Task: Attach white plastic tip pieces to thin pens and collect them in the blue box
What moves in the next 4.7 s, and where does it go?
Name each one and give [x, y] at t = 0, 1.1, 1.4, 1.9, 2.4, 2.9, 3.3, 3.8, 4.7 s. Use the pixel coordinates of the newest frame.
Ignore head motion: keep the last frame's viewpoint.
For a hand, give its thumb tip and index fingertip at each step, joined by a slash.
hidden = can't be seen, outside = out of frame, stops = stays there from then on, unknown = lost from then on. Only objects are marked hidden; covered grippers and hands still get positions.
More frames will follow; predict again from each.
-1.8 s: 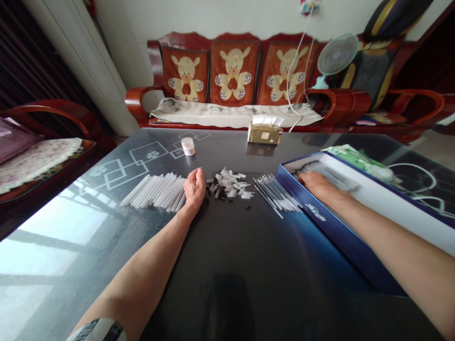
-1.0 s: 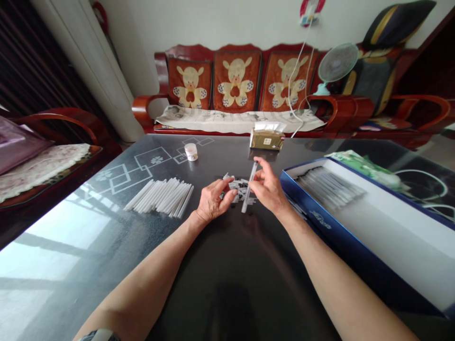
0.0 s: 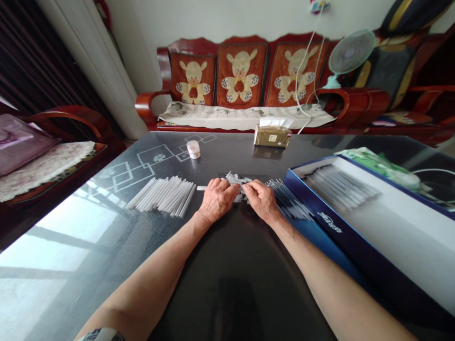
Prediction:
translucent white pen: [220, 189] [219, 189] [219, 190] [219, 190] [219, 190] [219, 190] [218, 190] [217, 189] [209, 185]
right hand: [244, 185]/[243, 191] [243, 187]/[240, 189] [242, 192]/[241, 186] [242, 192]/[241, 187] [241, 193]/[240, 185] [241, 193]/[241, 183] [242, 190]/[240, 190] [243, 191]/[240, 186] [248, 187]/[247, 175]

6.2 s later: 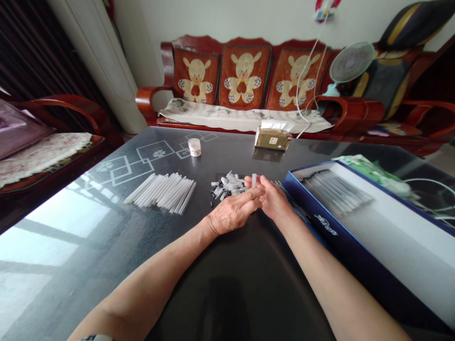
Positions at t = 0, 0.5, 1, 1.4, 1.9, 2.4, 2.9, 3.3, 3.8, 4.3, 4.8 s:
translucent white pen: [254, 189] [241, 182] [234, 186] [234, 189] [234, 191] [234, 198] [236, 194] [237, 194] [238, 196] [235, 196] [218, 188]
left hand: [252, 207]/[263, 207] [236, 188]/[236, 182] [240, 190]/[237, 187] [242, 190]/[239, 188] [241, 192]/[239, 193] [249, 186]/[244, 200] [243, 191]/[242, 194] [249, 188]/[244, 202] [248, 193]/[246, 201] [247, 187]/[244, 201] [229, 178]/[230, 184]
right hand: [259, 174]/[256, 178] [257, 177]/[259, 178] [247, 182]/[248, 177] [248, 179]/[249, 183] [248, 180]/[247, 181] [251, 181]/[249, 181] [249, 180]/[250, 181] [252, 179]/[251, 179] [252, 178]/[252, 179] [273, 171]/[270, 170] [242, 193]/[238, 189]

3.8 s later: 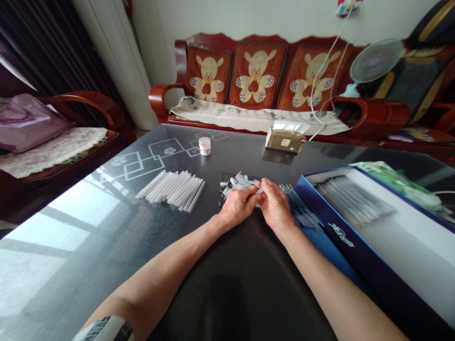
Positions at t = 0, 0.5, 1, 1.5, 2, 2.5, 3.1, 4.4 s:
translucent white pen: [248, 198] [245, 198] [228, 188] [228, 187] [175, 171] [147, 182] hidden hidden
left hand: [259, 196]/[256, 203] [258, 190]/[254, 203] [240, 179]/[240, 185] [240, 182]/[239, 183] [188, 163]/[190, 166] [160, 172]/[161, 174] [223, 178]/[224, 181] [220, 176]/[221, 178]
right hand: [264, 181]/[263, 181] [286, 175]/[282, 174] [252, 195]/[247, 191] [253, 193]/[250, 185] [252, 194]/[249, 188] [253, 193]/[249, 188] [254, 194]/[248, 189] [330, 188]/[331, 180]

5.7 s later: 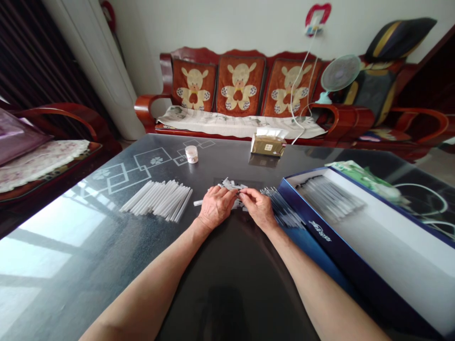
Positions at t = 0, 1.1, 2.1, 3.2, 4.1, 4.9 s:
left hand: [237, 197]/[236, 192] [235, 197]/[232, 196] [234, 197]/[230, 198] [235, 198]/[230, 198] [230, 194]/[226, 195] [234, 198]/[235, 195]

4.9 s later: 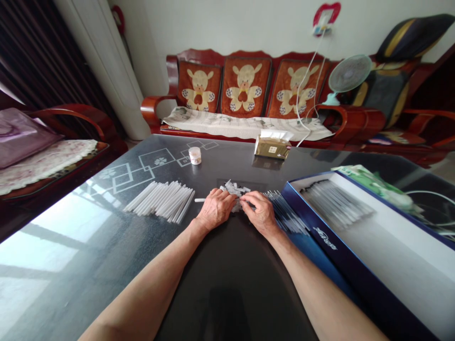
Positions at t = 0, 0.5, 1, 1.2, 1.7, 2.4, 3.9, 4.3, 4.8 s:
translucent white pen: [216, 200] [208, 198] [209, 196] [215, 191] [238, 189] [238, 207] [239, 213] [238, 214] [224, 204]
thin pen refill: [239, 200] [251, 193] [268, 211] [274, 217] hidden hidden hidden hidden hidden
left hand: [236, 201]/[237, 199] [232, 198]/[229, 199] [229, 197]/[234, 191] [228, 195]/[235, 190] [231, 184]/[227, 182] [246, 208]/[243, 214] [249, 207]/[249, 213] [252, 207]/[248, 217] [239, 192]/[239, 197]
right hand: [242, 200]/[239, 201] [254, 197]/[253, 186] [260, 200]/[255, 200] [274, 200]/[273, 200] [260, 190]/[258, 189] [257, 200]/[258, 193] [255, 196]/[257, 198] [266, 193]/[265, 193] [251, 204]/[247, 198]

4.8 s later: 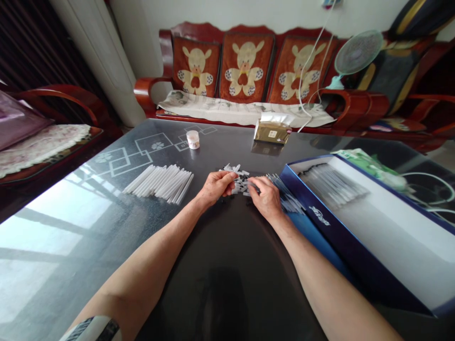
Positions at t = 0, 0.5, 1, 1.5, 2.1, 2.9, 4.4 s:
translucent white pen: [223, 185] [220, 180] [147, 173] [142, 176] hidden hidden hidden
pile of white and black plastic tips: [235, 181] [235, 181] [235, 181] [235, 181] [233, 179] [227, 175] [232, 182]
left hand: [238, 172]/[238, 178] [234, 172]/[233, 173] [160, 165]/[161, 167] [159, 167]/[159, 169] [226, 178]/[222, 168] [223, 176]/[220, 168] [221, 174]/[218, 167]
right hand: [250, 185]/[246, 180] [249, 186]/[244, 182] [247, 186]/[245, 184] [249, 185]/[246, 182] [236, 194]/[238, 179] [225, 189]/[227, 174] [308, 174]/[311, 184]

